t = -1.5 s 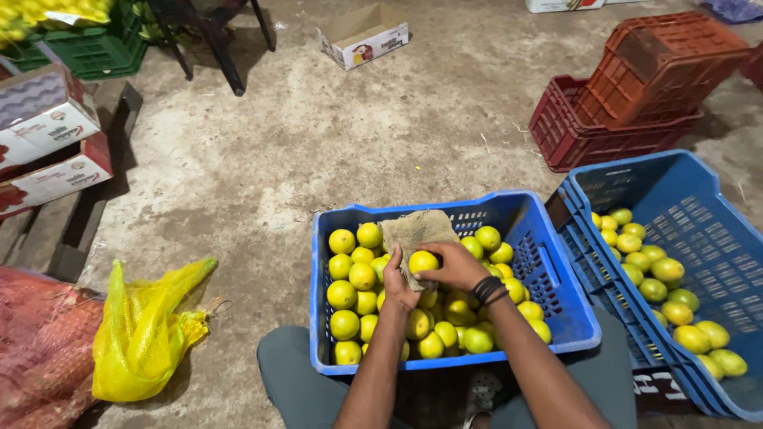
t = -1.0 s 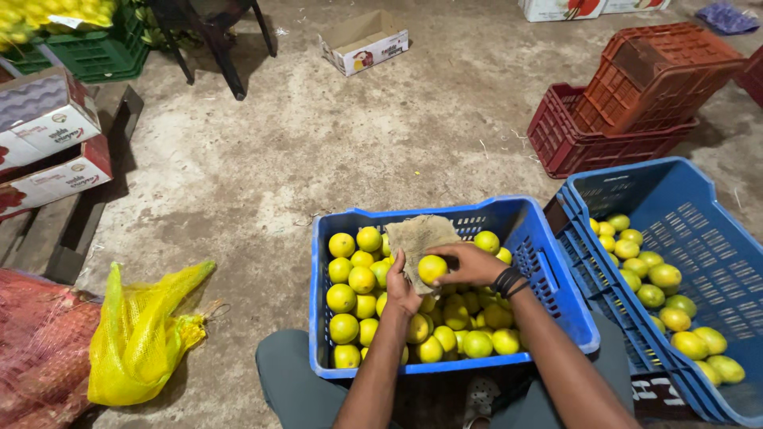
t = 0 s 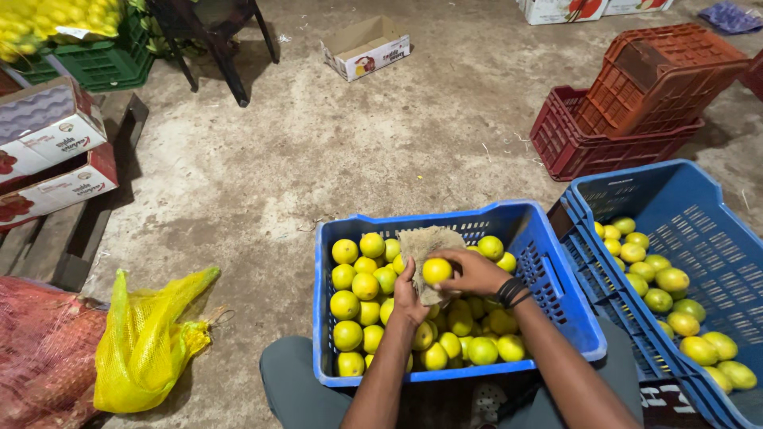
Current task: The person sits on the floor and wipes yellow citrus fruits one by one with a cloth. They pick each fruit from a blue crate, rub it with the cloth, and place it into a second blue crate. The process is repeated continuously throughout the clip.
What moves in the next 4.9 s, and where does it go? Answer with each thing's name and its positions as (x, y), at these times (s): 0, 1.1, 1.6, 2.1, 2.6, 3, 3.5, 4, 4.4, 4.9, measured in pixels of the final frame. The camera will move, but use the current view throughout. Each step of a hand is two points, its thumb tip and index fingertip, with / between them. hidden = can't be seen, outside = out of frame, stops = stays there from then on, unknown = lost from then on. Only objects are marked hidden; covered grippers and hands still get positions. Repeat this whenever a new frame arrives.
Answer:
yellow citrus fruit: (436, 272) (436, 273) (436, 269) (436, 264) (438, 263) (443, 254) (437, 251) (444, 248) (441, 259) (442, 269)
right hand: (440, 289)/(430, 258) (438, 283)/(434, 252) (434, 277)/(427, 245) (429, 282)/(429, 248) (435, 278)/(432, 251) (436, 270)/(438, 238) (437, 267)/(437, 238) (438, 266)/(443, 234) (441, 276)/(442, 246) (439, 284)/(433, 257)

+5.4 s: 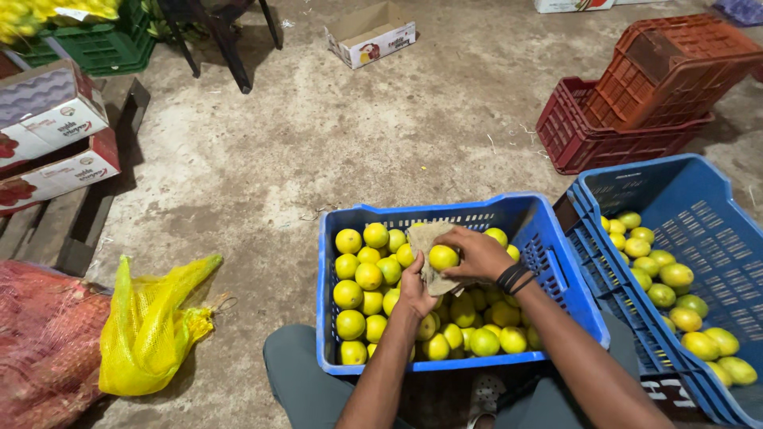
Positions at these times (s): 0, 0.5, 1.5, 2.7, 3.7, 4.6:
yellow citrus fruit: (442, 257) (444, 254) (452, 260) (677, 244) stops
yellow citrus fruit: (496, 238) (496, 238) (496, 238) (498, 250) (442, 259) (445, 244)
left hand: (419, 250)/(442, 244) (419, 250)/(441, 244) (414, 248)/(437, 241) (410, 249)/(419, 239) (418, 249)/(441, 244) (415, 249)/(432, 239)
right hand: (444, 276)/(436, 244) (441, 271)/(438, 241) (450, 280)/(457, 245) (495, 265)/(488, 240) (441, 269)/(443, 243) (437, 262)/(456, 232)

